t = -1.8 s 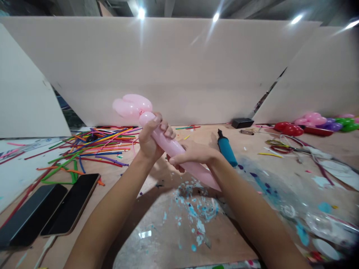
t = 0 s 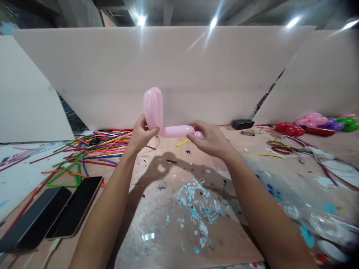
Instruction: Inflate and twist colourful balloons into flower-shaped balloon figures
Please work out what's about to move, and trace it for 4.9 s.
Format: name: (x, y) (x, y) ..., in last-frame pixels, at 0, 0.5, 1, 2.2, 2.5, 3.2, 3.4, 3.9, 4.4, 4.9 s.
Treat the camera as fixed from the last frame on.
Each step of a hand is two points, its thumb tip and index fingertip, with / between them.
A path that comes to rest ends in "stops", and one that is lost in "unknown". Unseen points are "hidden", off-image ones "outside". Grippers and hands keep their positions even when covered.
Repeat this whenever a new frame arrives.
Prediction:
long pink twisted balloon: (169, 132) (182, 130) (182, 121) (152, 109) (151, 110) (159, 113) (159, 124) (169, 128) (181, 132) (185, 131)
left hand: (159, 128)/(156, 120) (162, 141)/(172, 139) (167, 137)/(168, 130) (184, 137)/(180, 133) (185, 133)/(179, 131) (175, 126)/(174, 122) (173, 124)/(170, 121) (155, 125)/(148, 113) (164, 139)/(167, 143) (172, 141)/(180, 131)
right hand: (189, 136)/(187, 129) (189, 137)/(191, 128) (198, 130)/(201, 121) (184, 140)/(184, 148) (182, 139)/(181, 139) (181, 134)/(178, 133) (181, 138)/(182, 133) (191, 135)/(194, 135) (189, 133)/(195, 128) (193, 135)/(194, 128)

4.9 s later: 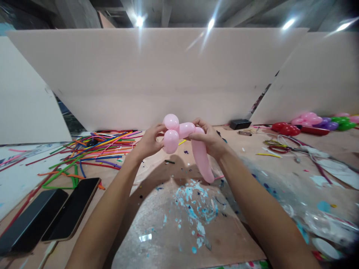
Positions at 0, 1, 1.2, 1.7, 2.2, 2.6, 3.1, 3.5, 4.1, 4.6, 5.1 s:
long pink twisted balloon: (181, 132) (178, 137) (178, 137) (175, 141) (170, 148) (174, 146) (176, 150) (175, 154) (174, 137) (183, 127) (184, 128)
black smartphone: (72, 209) (72, 209) (72, 209) (72, 209) (72, 209) (72, 209) (72, 209) (72, 209) hidden hidden (82, 203)
left hand: (169, 142)/(176, 131) (166, 147)/(167, 135) (166, 146)/(167, 135) (167, 149)/(167, 138) (169, 155)/(171, 148) (171, 148)/(171, 138) (174, 147)/(183, 134) (174, 147)/(183, 136) (155, 123)/(158, 120) unknown
right hand: (189, 136)/(191, 128) (189, 139)/(186, 134) (189, 139)/(186, 136) (185, 143)/(181, 140) (177, 148)/(175, 149) (181, 142)/(178, 130) (185, 145)/(178, 133) (184, 146)/(176, 135) (186, 139)/(181, 132) (188, 136)/(187, 133) (188, 137)/(189, 131)

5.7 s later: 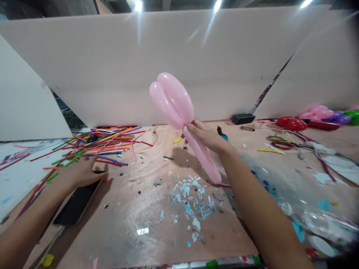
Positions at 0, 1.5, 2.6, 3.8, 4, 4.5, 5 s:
long pink twisted balloon: (182, 118) (160, 124) (178, 130) (177, 131) (177, 131) (178, 131) (161, 112)
right hand: (185, 124)/(181, 126) (176, 128)/(169, 131) (180, 129)/(175, 127) (182, 129)/(174, 125) (182, 128)/(173, 125) (182, 128)/(176, 131) (194, 117)/(196, 125)

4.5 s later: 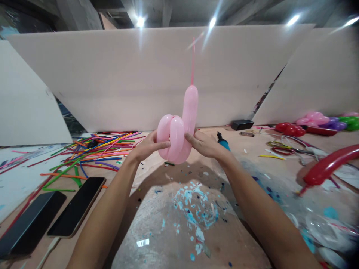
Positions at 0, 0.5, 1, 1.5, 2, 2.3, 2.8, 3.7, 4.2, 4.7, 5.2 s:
long pink twisted balloon: (179, 136) (163, 117) (167, 120) (171, 111) (162, 121) (157, 127) (148, 124) (146, 132) (149, 133) (159, 135) (163, 132)
left hand: (170, 144)/(174, 133) (130, 113)/(132, 109) (127, 113)/(137, 113) (151, 125)/(149, 125) (164, 128)/(162, 123) (165, 128)/(163, 127) (166, 128)/(163, 126) (173, 134)/(172, 131) (173, 132)/(171, 131) (172, 133)/(169, 132) (163, 127)/(167, 131)
right hand: (184, 134)/(177, 136) (196, 122)/(198, 130) (197, 121)/(202, 130) (195, 126)/(200, 124) (193, 119)/(193, 131) (187, 123)/(188, 133) (187, 125)/(184, 130) (182, 129)/(182, 131) (178, 134)/(181, 130) (176, 141)/(178, 134) (174, 143)/(177, 137)

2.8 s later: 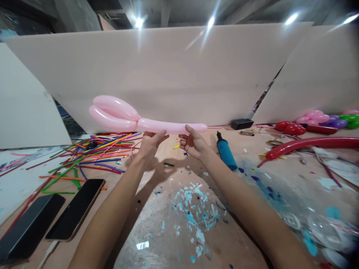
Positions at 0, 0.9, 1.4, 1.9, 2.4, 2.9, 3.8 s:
long pink twisted balloon: (147, 125) (145, 133) (147, 134) (158, 136) (162, 133) (161, 129) (177, 124)
left hand: (165, 129)/(162, 127) (172, 135)/(171, 132) (172, 132)/(170, 132) (171, 133)/(168, 133) (162, 128)/(167, 132) (147, 124)/(147, 126) (150, 131)/(152, 131)
right hand: (186, 125)/(183, 130) (180, 129)/(181, 131) (177, 134)/(180, 130) (175, 142)/(177, 134) (173, 144)/(176, 137) (178, 140)/(181, 130) (196, 123)/(200, 121)

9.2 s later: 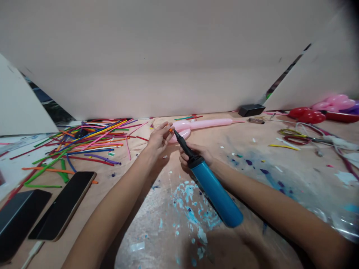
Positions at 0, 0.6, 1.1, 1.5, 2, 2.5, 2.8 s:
blue hand pump: (212, 187) (212, 194) (211, 191) (191, 210) (174, 218) (174, 223) (173, 226)
uninflated orange balloon: (172, 131) (172, 135) (172, 134) (171, 131) (158, 156) (173, 132) (173, 131)
left hand: (170, 127)/(168, 123) (172, 131)/(168, 126) (173, 131)/(169, 126) (176, 135)/(174, 126) (176, 146)/(176, 131) (177, 147)/(180, 120) (175, 146)/(180, 119)
right hand: (185, 144)/(181, 151) (184, 150)/(176, 155) (183, 148)/(176, 153) (179, 153)/(175, 155) (180, 149)/(184, 150) (179, 145)/(180, 144) (178, 143)/(182, 142)

